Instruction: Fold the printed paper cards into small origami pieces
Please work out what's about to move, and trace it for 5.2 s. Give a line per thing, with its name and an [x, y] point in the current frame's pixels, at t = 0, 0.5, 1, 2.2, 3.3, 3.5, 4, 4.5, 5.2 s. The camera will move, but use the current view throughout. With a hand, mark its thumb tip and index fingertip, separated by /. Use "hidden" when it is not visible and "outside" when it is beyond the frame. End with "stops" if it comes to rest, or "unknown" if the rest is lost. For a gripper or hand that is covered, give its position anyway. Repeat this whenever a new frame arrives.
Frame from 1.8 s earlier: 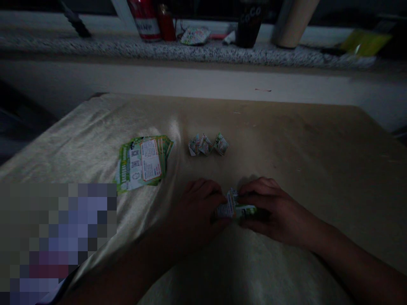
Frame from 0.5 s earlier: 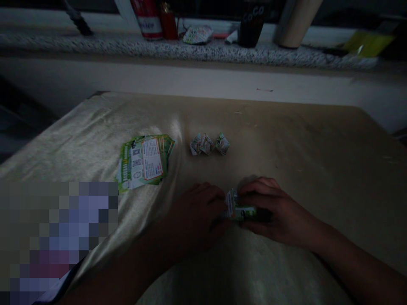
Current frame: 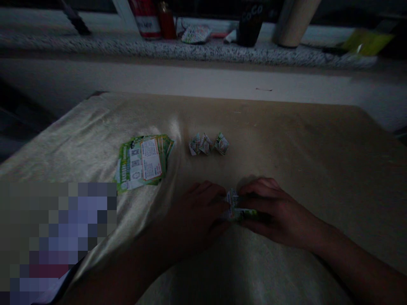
folded green and white printed paper: [235, 208] [233, 206] [234, 206] [236, 193] [237, 189] stops
left hand: [226, 222]/[232, 212] [222, 214]/[223, 214] [224, 208]/[216, 211] [238, 225]/[243, 205] [252, 236]/[243, 200] [251, 236]/[241, 200] [251, 236]/[241, 202] [251, 236]/[241, 201] [253, 236]/[241, 198]
right hand: [243, 223]/[234, 210] [247, 216]/[240, 212] [242, 206]/[241, 208] [245, 196]/[247, 201] [244, 192]/[244, 197] stops

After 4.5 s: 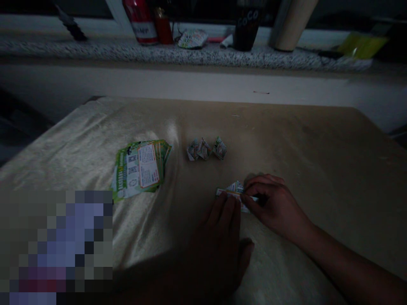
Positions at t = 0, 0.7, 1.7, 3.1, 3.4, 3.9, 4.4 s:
left hand: [252, 243]/[241, 206] [253, 243]/[241, 204] [251, 243]/[241, 205] [251, 233]/[241, 205] [238, 223]/[227, 204] [222, 205]/[212, 195] [223, 203]/[222, 189]
right hand: [244, 196]/[244, 202] [243, 196]/[245, 201] [244, 197]/[253, 203] [247, 196]/[256, 199] [247, 196]/[255, 198] [248, 196]/[255, 197] [244, 199]/[237, 184]

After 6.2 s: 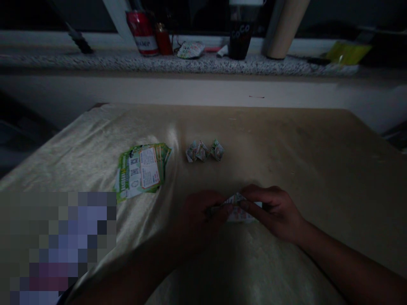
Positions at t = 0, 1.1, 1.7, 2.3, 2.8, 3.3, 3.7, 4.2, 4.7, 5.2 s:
folded green and white printed paper: [238, 208] [243, 200] [240, 201] [238, 186] [254, 195] [256, 198] [260, 200] [260, 204] [257, 207] [253, 211]
left hand: [230, 207]/[229, 214] [225, 205]/[232, 206] [224, 206]/[223, 210] [222, 203]/[217, 204] [235, 217]/[238, 218] [234, 217]/[231, 197] [238, 216]/[235, 218] [237, 215]/[234, 222] [239, 220]/[230, 233] [238, 233]/[220, 246]
right hand: [241, 205]/[236, 213] [255, 201]/[249, 199] [254, 207]/[247, 212] [270, 183]/[266, 162] [240, 211]/[244, 221] [242, 207]/[245, 220] [243, 207]/[248, 219] [242, 211]/[248, 222] [240, 217]/[245, 231] [237, 232]/[247, 243]

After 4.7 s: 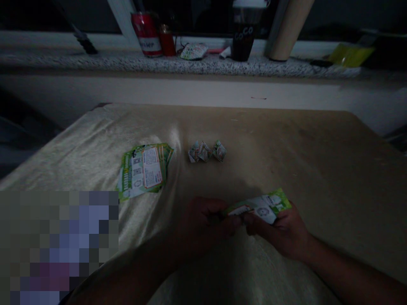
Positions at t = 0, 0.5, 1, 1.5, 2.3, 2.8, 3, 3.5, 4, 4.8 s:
folded green and white printed paper: [259, 208] [256, 212] [257, 210] [256, 209] [239, 232] [236, 228] [235, 235] [232, 249] [231, 260] [231, 259]
left hand: [242, 221]/[232, 234] [241, 234]/[222, 247] [245, 233]/[248, 244] unknown
right hand: [242, 217]/[248, 232] [240, 233]/[250, 244] [243, 239]/[249, 243] [241, 235]/[248, 239] [236, 255]/[250, 261] [240, 216]/[248, 224] [241, 216]/[244, 220] [245, 221]/[243, 233] [247, 235]/[247, 243] [242, 242]/[248, 246]

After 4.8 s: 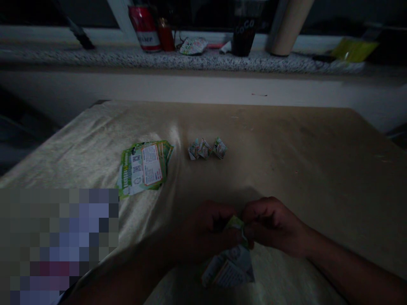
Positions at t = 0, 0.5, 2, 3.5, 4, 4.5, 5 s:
folded green and white printed paper: [232, 256] [233, 257] [235, 246] [236, 194] [235, 196] [235, 192] [235, 196]
left hand: [249, 240]/[248, 243] [250, 239]/[246, 244] [247, 227]/[243, 238] [224, 197]/[221, 186] [225, 209]/[227, 193] [226, 202]/[228, 201] [223, 203]/[224, 206]
right hand: [242, 239]/[249, 243] [241, 237]/[251, 240] [243, 224]/[251, 235] [248, 192]/[247, 189] [246, 209]/[245, 199] [248, 205]/[238, 206] [249, 206]/[242, 210]

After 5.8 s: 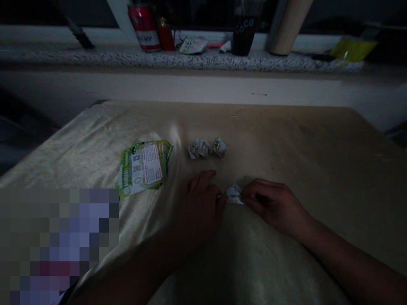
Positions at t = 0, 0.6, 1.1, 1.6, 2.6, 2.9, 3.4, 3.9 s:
left hand: [223, 197]/[221, 200] [225, 194]/[220, 195] [225, 193]/[220, 193] [227, 193]/[222, 194] [231, 192]/[227, 193] [231, 192]/[227, 193] [230, 192]/[227, 192] [230, 193]/[229, 195]
right hand: [245, 199]/[244, 203] [247, 195]/[244, 202] [248, 196]/[243, 201] [247, 195]/[241, 201] [240, 198]/[238, 195] [240, 200]/[239, 197] [246, 199]/[243, 195] [254, 200]/[251, 194]

